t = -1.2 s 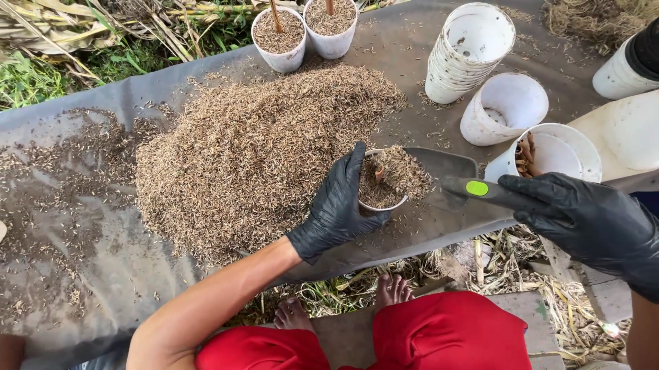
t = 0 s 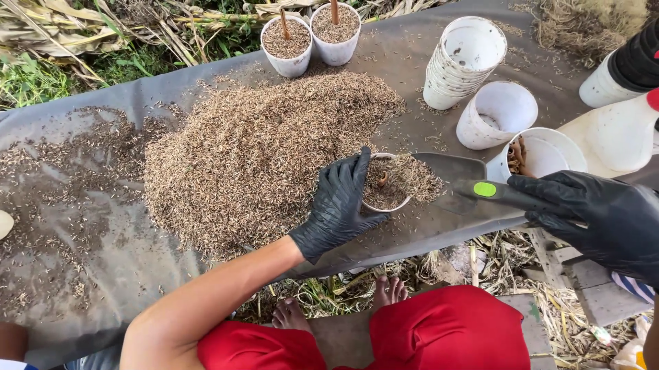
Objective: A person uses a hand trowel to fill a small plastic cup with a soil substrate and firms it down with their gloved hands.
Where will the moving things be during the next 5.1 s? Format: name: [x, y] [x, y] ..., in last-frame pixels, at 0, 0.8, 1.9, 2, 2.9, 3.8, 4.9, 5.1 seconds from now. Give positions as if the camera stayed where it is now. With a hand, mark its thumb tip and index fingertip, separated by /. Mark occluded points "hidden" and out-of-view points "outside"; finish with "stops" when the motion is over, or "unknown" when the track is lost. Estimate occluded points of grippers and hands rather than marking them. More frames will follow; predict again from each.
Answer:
dark hand trowel with green spot on handle: [465, 183] [476, 189] [477, 181] [473, 175] [399, 144] [465, 173] [453, 155] [411, 146]
left hand: [392, 218]/[362, 146] [388, 216]/[362, 156] [385, 241]/[395, 213] [385, 245]/[393, 220] [375, 228]/[378, 188] [370, 221]/[365, 178] [378, 217]/[376, 171] [375, 218]/[373, 176]
right hand: [540, 213]/[505, 191] [565, 222]/[532, 184] [570, 209]/[547, 186] [571, 204]/[545, 184] [431, 169]/[436, 153] [522, 208]/[510, 174] [490, 181]/[501, 172] [446, 158]/[448, 126]

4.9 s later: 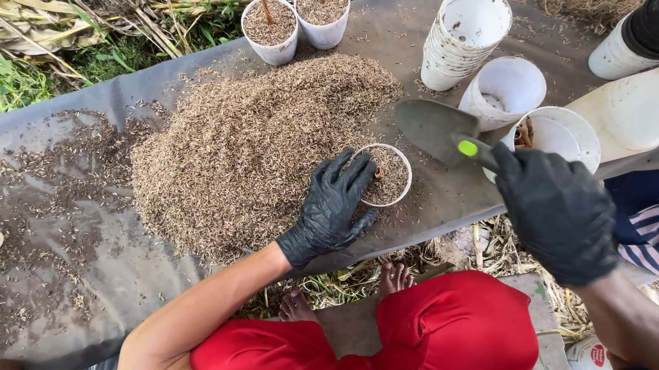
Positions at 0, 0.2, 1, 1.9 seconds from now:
dark hand trowel with green spot on handle: [453, 141] [408, 134] [457, 169] [447, 142]
left hand: [377, 209]/[372, 162] [373, 211]/[368, 168] [369, 208]/[354, 163] [371, 207]/[362, 161]
right hand: [493, 166]/[505, 157] [445, 145]/[447, 110] [511, 203]/[509, 178] [491, 166]/[500, 166]

